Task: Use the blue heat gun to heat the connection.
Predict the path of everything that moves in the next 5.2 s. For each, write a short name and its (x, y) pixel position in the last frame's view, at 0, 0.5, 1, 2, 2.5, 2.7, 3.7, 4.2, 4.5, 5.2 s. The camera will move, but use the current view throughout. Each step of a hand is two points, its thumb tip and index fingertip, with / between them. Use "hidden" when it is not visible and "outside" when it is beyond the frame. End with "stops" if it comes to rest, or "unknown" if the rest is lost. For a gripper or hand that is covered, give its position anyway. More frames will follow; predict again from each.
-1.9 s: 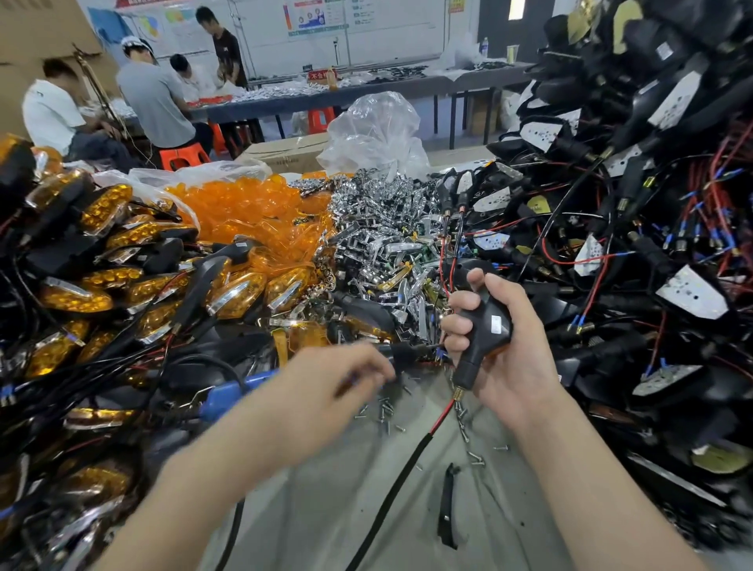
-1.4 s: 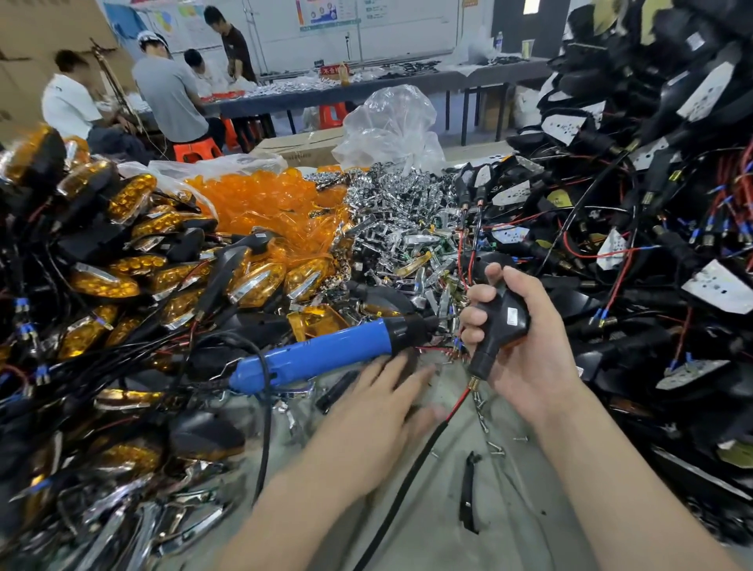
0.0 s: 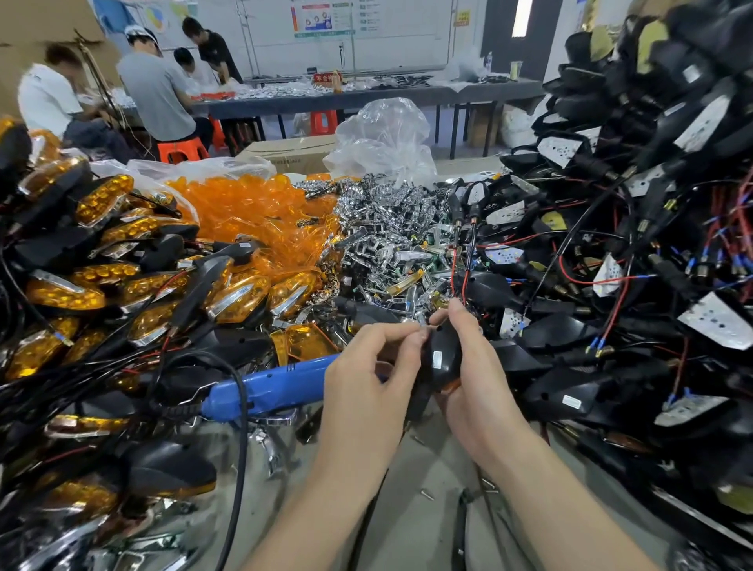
blue electric screwdriver (heat gun): (294, 384) (294, 384) (294, 384) (294, 384) (252, 287) (260, 278) (262, 296) (269, 305) (265, 308) (260, 311)
assembled black turn signal with amber lens: (440, 359) (422, 360) (431, 352) (420, 383) (458, 354) (431, 356) (416, 367) (413, 370) stops
left hand: (417, 337)/(427, 328) (400, 338)/(410, 337) (406, 348)/(414, 305) (328, 349)/(340, 369) (242, 263)/(245, 255) (238, 240)/(254, 244) (263, 256)/(271, 270) (275, 266)/(280, 284) (274, 268)/(277, 284) (268, 269)/(271, 287)
right hand: (443, 300)/(430, 328) (440, 299)/(401, 327) (439, 299)/(405, 323) (407, 307)/(402, 355) (463, 290)/(439, 323) (433, 296)/(413, 325) (419, 306)/(401, 332) (420, 310)/(407, 333) (420, 311)/(409, 337) (412, 310)/(408, 344)

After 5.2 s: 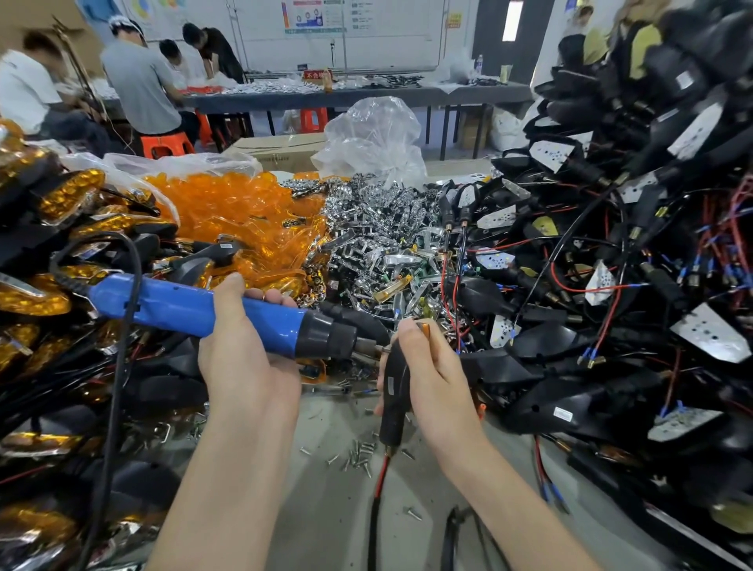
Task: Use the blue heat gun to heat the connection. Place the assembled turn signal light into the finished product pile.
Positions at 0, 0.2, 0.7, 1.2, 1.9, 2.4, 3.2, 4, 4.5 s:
blue electric screwdriver (heat gun): (235, 320) (241, 322) (225, 339) (285, 371) (302, 405) stops
assembled black turn signal with amber lens: (397, 384) (395, 384) (439, 366) (432, 361) (391, 363) (206, 262) hidden hidden hidden
left hand: (247, 274)/(251, 292) (246, 276)/(248, 293) (211, 296)/(211, 313) (303, 394)/(292, 378) (329, 392)/(359, 384) (177, 246)/(205, 318) (35, 100)/(18, 79) (524, 514)/(521, 478) (486, 432)/(488, 409)
right hand: (400, 319)/(396, 354) (397, 325)/(391, 351) (445, 298)/(420, 327) (440, 309)/(413, 318) (412, 315)/(389, 321) (183, 187)/(212, 210) (223, 133)/(220, 142) (514, 295)/(497, 289) (457, 303)/(476, 262)

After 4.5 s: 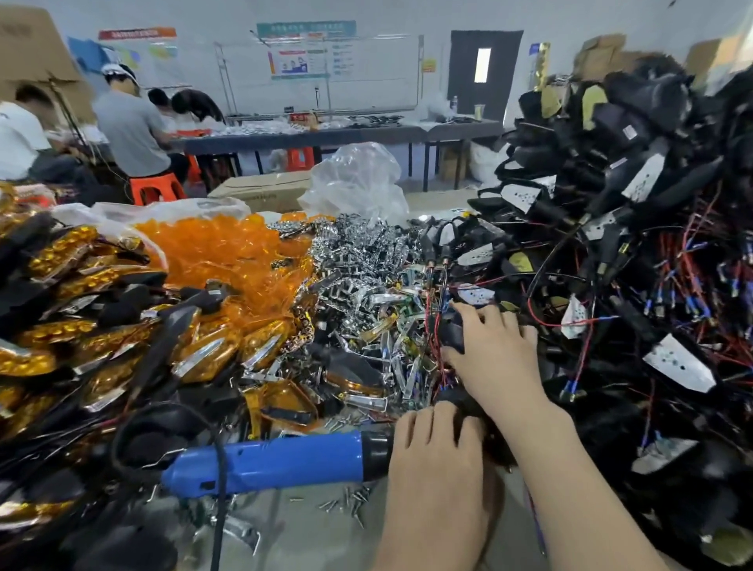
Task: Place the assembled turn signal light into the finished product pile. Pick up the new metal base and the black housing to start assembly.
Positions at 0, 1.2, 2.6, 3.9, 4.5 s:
black housing with white LED board: (456, 330) (369, 245) (348, 25) (448, 346) (425, 357)
left hand: (476, 474)/(476, 449) (453, 402)/(443, 369) (301, 127)/(302, 121) (348, 387)/(350, 375) (366, 391)/(364, 384)
right hand: (442, 341)/(457, 300) (361, 262)/(354, 224) (433, 260)/(422, 231) (449, 332)/(433, 322) (428, 344)/(411, 333)

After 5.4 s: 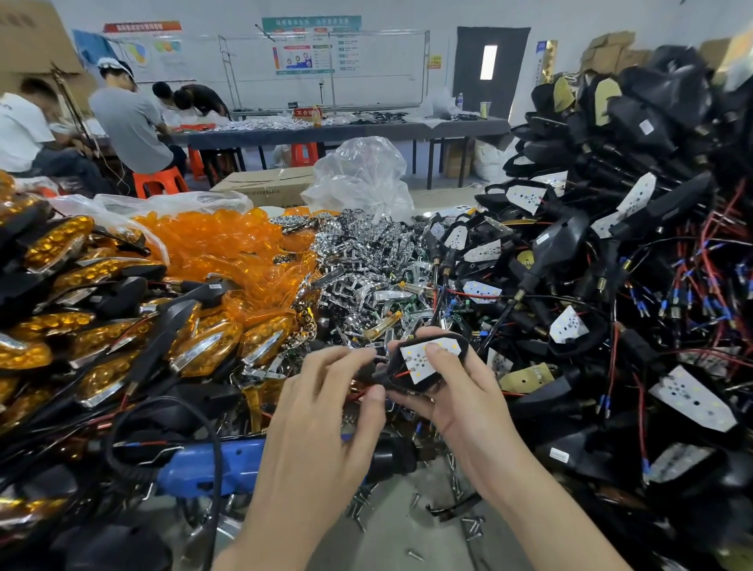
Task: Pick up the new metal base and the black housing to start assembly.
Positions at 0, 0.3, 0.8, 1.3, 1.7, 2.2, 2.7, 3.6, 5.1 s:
black housing with white LED board: (426, 359) (417, 364) (414, 366) (413, 368) (413, 368) (412, 366) (412, 369) (410, 371) (428, 371)
left hand: (377, 388)/(377, 353) (415, 405)/(409, 353) (411, 403)/(406, 358) (410, 405)/(411, 359) (411, 404)/(413, 362) (411, 406)/(418, 360) (411, 407)/(414, 363) (411, 411)/(414, 371) (325, 323)/(299, 317)
right hand: (428, 343)/(413, 329) (412, 350)/(397, 332) (427, 345)/(392, 335) (422, 349)/(393, 334) (426, 346)/(395, 332) (423, 344)/(393, 338) (426, 347)/(392, 340) (417, 361)/(391, 351) (432, 354)/(413, 352)

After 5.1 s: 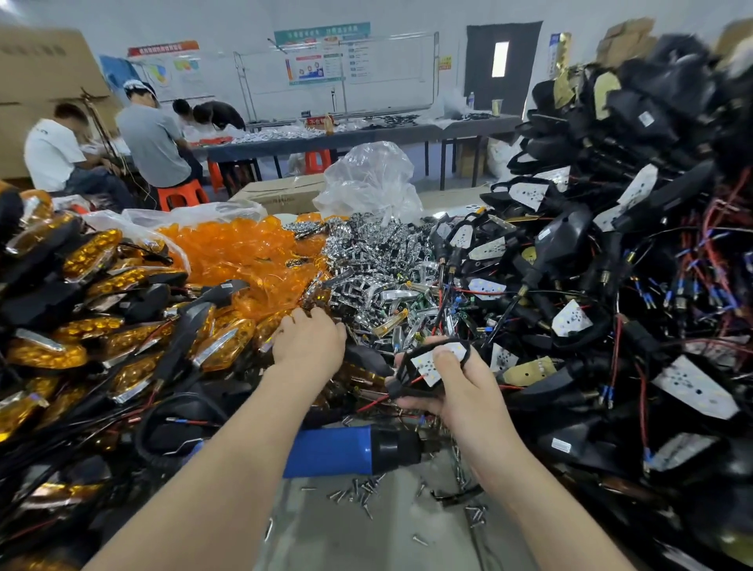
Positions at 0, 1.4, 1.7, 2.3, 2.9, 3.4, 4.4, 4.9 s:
black housing with white LED board: (433, 365) (464, 344) (475, 336) (495, 323) (477, 331) (472, 334) (447, 347) (445, 348)
chrome multi-hole reflector base: hidden (301, 389) (285, 370) stops
left hand: (336, 322)/(312, 318) (323, 369)/(329, 345) (357, 394)/(366, 381) (337, 381)/(351, 340) (326, 379)/(333, 379) (349, 387)/(359, 375) (368, 397)/(372, 379) (367, 393)/(371, 364)
right hand: (437, 349)/(418, 347) (466, 332)/(448, 324) (477, 323)/(458, 312) (500, 311)/(479, 296) (481, 317)/(458, 305) (476, 322)/(458, 310) (451, 331)/(434, 322) (451, 332)/(431, 325)

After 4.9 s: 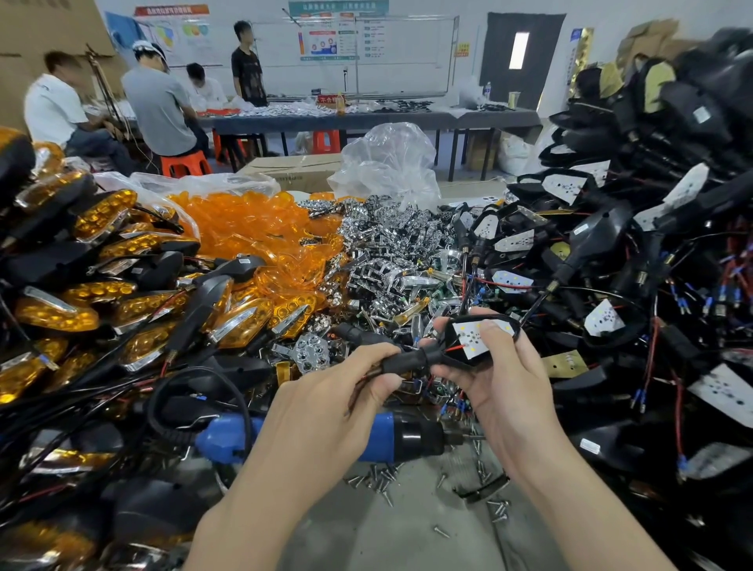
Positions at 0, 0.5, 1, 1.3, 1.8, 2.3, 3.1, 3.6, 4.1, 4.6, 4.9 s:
black housing with white LED board: (478, 338) (471, 342) (471, 345) (469, 347) (468, 342) (460, 344) (455, 351) (470, 349) (471, 345) (468, 347) (454, 370)
chrome multi-hole reflector base: (309, 352) (309, 352) (324, 353) (323, 371) (344, 281) (414, 335) (420, 337) (437, 348) (443, 353) stops
left hand: (397, 379)/(400, 349) (403, 370)/(407, 338) (321, 321)/(325, 297) (290, 367)/(346, 326) (350, 298)/(348, 275) (417, 362)/(425, 324) (419, 370)/(414, 317) (430, 369)/(425, 322) (410, 361)/(436, 326) (407, 363)/(437, 336) (411, 360)/(434, 331)
right hand: (480, 322)/(461, 313) (474, 326)/(456, 316) (473, 329)/(454, 323) (468, 330)/(453, 325) (470, 324)/(453, 322) (464, 329)/(448, 324) (463, 335)/(444, 322) (462, 341)/(446, 334) (456, 336)/(439, 327) (456, 332)/(432, 331) (479, 326)/(431, 330)

